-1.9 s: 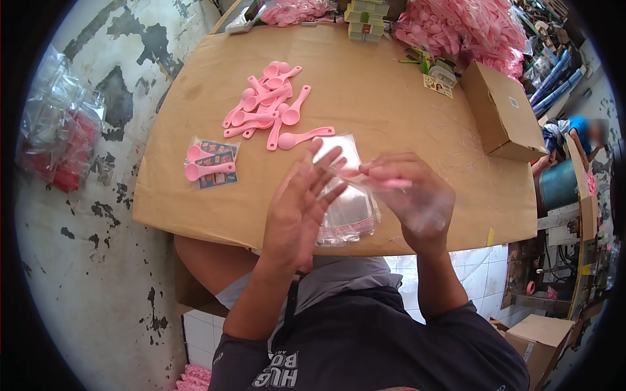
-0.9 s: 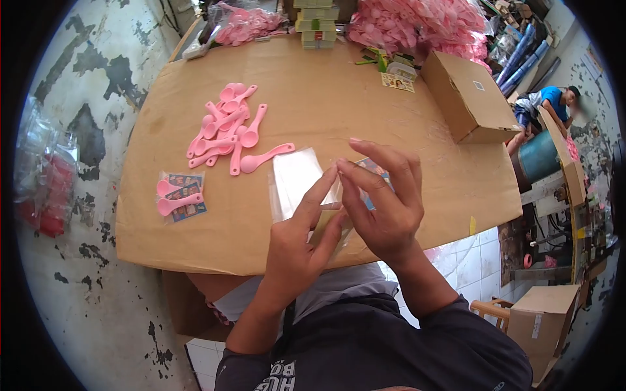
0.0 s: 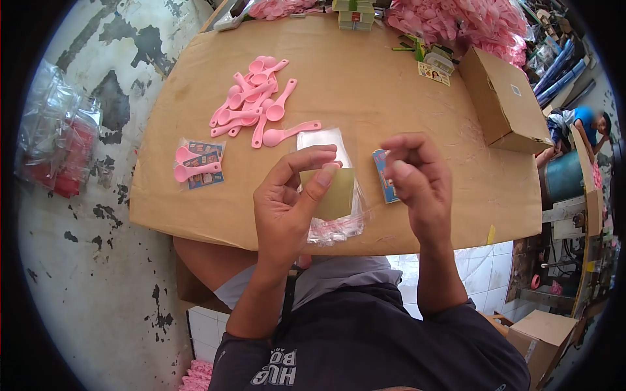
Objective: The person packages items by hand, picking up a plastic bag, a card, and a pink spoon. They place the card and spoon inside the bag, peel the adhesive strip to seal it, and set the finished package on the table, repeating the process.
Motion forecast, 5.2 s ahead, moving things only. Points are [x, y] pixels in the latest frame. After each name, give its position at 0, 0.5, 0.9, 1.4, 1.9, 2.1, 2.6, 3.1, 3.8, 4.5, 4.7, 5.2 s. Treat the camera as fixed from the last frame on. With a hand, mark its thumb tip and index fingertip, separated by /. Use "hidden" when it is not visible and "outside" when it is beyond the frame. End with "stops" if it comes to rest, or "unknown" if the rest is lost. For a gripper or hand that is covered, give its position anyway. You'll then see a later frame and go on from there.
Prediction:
bagged pink spoon and card: [330, 192] [355, 199] [347, 207] [342, 217] [336, 210] [268, 179] [204, 155] [185, 155] stops
clear plastic bag: hidden hidden hidden hidden hidden hidden [319, 189] [318, 185] [294, 180] [293, 180] [293, 180] [310, 173]
blue picture card: [385, 176] [385, 176] [385, 176] [385, 176] [385, 176] [385, 176] [385, 176] [385, 176] [385, 176] [398, 169] [413, 166] [364, 201]
left hand: [328, 171]/[328, 156] [337, 180]/[341, 164] [329, 186]/[332, 173] [307, 206]/[319, 198] [326, 220]/[327, 190] [263, 193]/[265, 169] [218, 177]/[213, 158] [270, 192]/[288, 190] [312, 169]/[316, 160] [291, 172]/[299, 160] [290, 170]/[301, 156] [308, 168]/[314, 149]
right hand: [402, 162]/[396, 150] [378, 174]/[373, 168] [376, 175]/[370, 168] [371, 187]/[361, 193] [351, 206]/[371, 175] [337, 196]/[343, 175] [338, 212]/[342, 193] [345, 189]/[347, 181] [337, 199]/[347, 164] [400, 175]/[417, 177] [416, 167]/[423, 169] [371, 200]/[365, 197]

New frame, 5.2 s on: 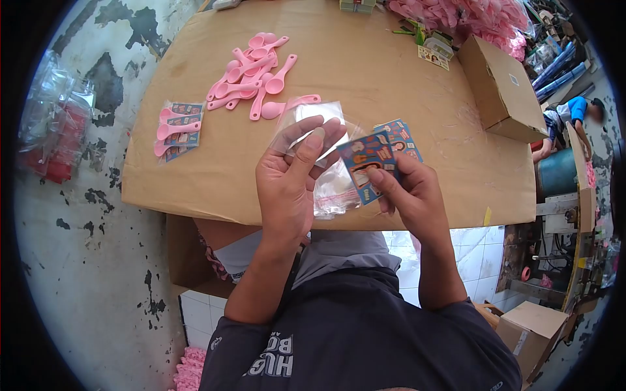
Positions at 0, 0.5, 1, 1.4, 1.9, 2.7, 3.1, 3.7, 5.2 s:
clear plastic bag: [313, 140] [321, 146] [312, 141] [310, 144] [335, 147] [314, 180] [291, 179] [238, 171] [262, 173]
blue picture card: [370, 166] [358, 166] [357, 163] [352, 172] [342, 146] [296, 177] [270, 176] [220, 170] [245, 170]
pink plastic spoon: [288, 106] [288, 106] [288, 106] [288, 106] [288, 106] [288, 106] [288, 106] [288, 106] [276, 169]
left hand: [312, 133]/[318, 116] [328, 137]/[334, 122] [320, 139]/[324, 120] [314, 145]/[315, 121] [346, 147]/[350, 132] [286, 141]/[266, 92] [276, 152]/[281, 114] [201, 138]/[218, 122] [218, 145]/[244, 121]
right hand: [374, 169]/[367, 167] [371, 172]/[366, 166] [380, 167]/[375, 163] [373, 174]/[369, 170] [372, 163]/[376, 160] [329, 180]/[337, 182] [314, 183]/[331, 168] [305, 121]/[305, 108] [306, 191]/[314, 175]

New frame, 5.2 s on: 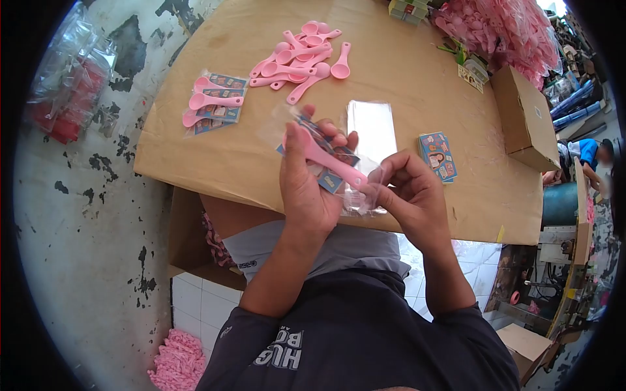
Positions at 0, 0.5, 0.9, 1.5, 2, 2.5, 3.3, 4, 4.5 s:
clear plastic bag: [325, 161] [355, 166] [336, 164] [404, 168] [386, 176] [395, 188] [389, 192] [395, 199] [372, 180]
blue picture card: [316, 154] [348, 155] [324, 152] [403, 168] [380, 189] [390, 199] [384, 202] [392, 205] [369, 185]
pink plastic spoon: [326, 159] [336, 150] [311, 147] hidden hidden hidden hidden hidden [354, 214]
left hand: [283, 123]/[310, 104] [333, 124]/[355, 114] [311, 120]/[330, 107] [331, 127]/[358, 114] [383, 157]/[376, 124] [391, 177]/[391, 135] [387, 183]/[386, 140] [399, 193]/[400, 157] [365, 160]/[365, 145]
right hand: [371, 187]/[377, 172] [365, 181]/[389, 161] [400, 201]/[398, 181] [411, 166]/[414, 135] [413, 148]/[423, 129] [411, 152]/[416, 139] [411, 156]/[414, 143] [444, 152]/[450, 144] [525, 140]/[533, 132]

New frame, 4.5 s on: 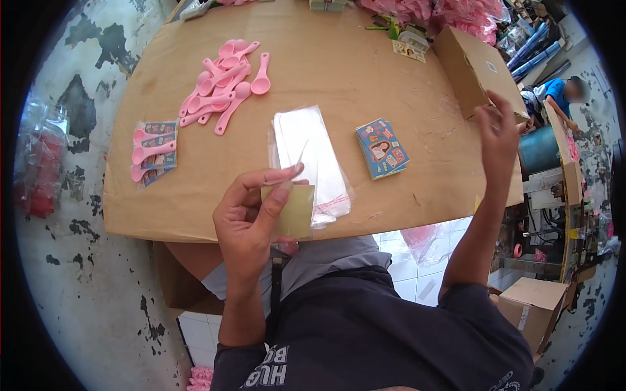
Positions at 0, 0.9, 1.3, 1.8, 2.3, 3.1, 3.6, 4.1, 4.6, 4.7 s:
clear plastic bag: [290, 203] [325, 192] [330, 206] [335, 191] [154, 148] [142, 143] stops
blue picture card: [289, 209] [325, 193] [330, 206] [335, 191] [156, 148] [145, 142] stops
pink plastic spoon: [286, 239] [323, 220] [332, 240] [210, 184] [150, 150] [139, 143] stops
clear plastic bag: hidden hidden hidden hidden [306, 167] [306, 167] [296, 169] [237, 144] [253, 148] [241, 143]
blue picture card: [381, 148] [381, 148] [381, 148] [381, 148] [381, 148] [383, 142] [398, 134] [408, 131] [361, 154] [350, 155]
left hand: [283, 182]/[282, 165] [307, 176]/[306, 155] [290, 188]/[293, 181] [314, 190]/[300, 146] [150, 170]/[136, 133] [248, 154]/[233, 155] [292, 156]/[273, 162] [251, 151]/[241, 137] [241, 138]/[243, 127] [241, 141]/[242, 128]
right hand: [479, 102]/[486, 90] [352, 164]/[342, 155] [360, 180]/[349, 186] [349, 181]/[372, 142] [375, 160]/[379, 149] [381, 151]/[398, 139] [392, 139]/[403, 144] [416, 134]/[415, 134] [377, 161]/[375, 142] [361, 163]/[357, 148]

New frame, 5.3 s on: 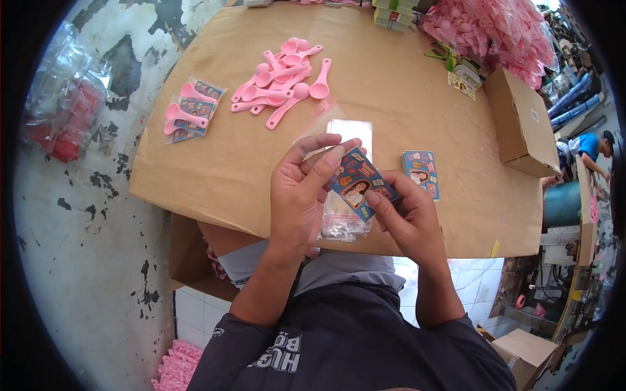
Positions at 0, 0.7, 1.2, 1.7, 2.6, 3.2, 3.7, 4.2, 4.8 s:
clear plastic bag: [328, 156] [326, 168] [363, 186] [278, 170] [269, 194] [263, 197] [275, 182] [331, 193] [335, 207]
blue picture card: [361, 184] [345, 183] [356, 185] [259, 170] [256, 183] [248, 185] [259, 179] [327, 190] [326, 198]
pink plastic spoon: [321, 80] [321, 80] [321, 80] [321, 80] [364, 92] [412, 189] [333, 213] [318, 179] [323, 181]
left hand: [334, 151]/[335, 133] [351, 178]/[337, 136] [367, 163]/[354, 109] [253, 143]/[250, 121] [245, 163]/[257, 146] [226, 163]/[245, 143] [224, 161]/[242, 123] [309, 160]/[332, 135] [321, 157]/[351, 141]
right hand: [370, 195]/[367, 177] [363, 183]/[358, 169] [372, 190]/[389, 193] [374, 182]/[381, 171] [382, 90]/[386, 86] [424, 215]/[423, 199] [361, 233]/[356, 220] [351, 217]/[370, 187] [355, 214]/[338, 199]

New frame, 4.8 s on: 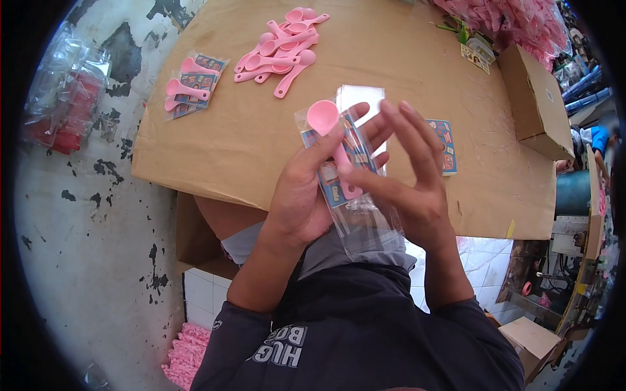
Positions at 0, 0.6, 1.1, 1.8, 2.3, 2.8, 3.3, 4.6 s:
clear plastic bag: [347, 176] [361, 165] [374, 175] [364, 181] [368, 173] [379, 176] [376, 187] [200, 107]
blue picture card: [339, 160] [359, 177] [372, 194] [364, 188] [368, 173] [379, 176] [376, 187] [203, 106]
pink plastic spoon: [335, 147] [350, 207] [351, 211] [352, 216] [364, 200] [369, 212] [373, 223] [198, 109]
left hand: [332, 118]/[365, 104] [364, 147]/[365, 121] [377, 172]/[372, 126] [368, 160]/[368, 143] [365, 147]/[364, 131] [357, 149]/[363, 133] [341, 154]/[346, 147] [307, 164]/[316, 142]
right hand: [370, 182]/[352, 164] [379, 160]/[401, 110] [397, 138]/[401, 118] [489, 116]/[491, 116] [396, 154]/[391, 143] [415, 154]/[407, 142] [417, 166]/[407, 165] [370, 170]/[378, 161]

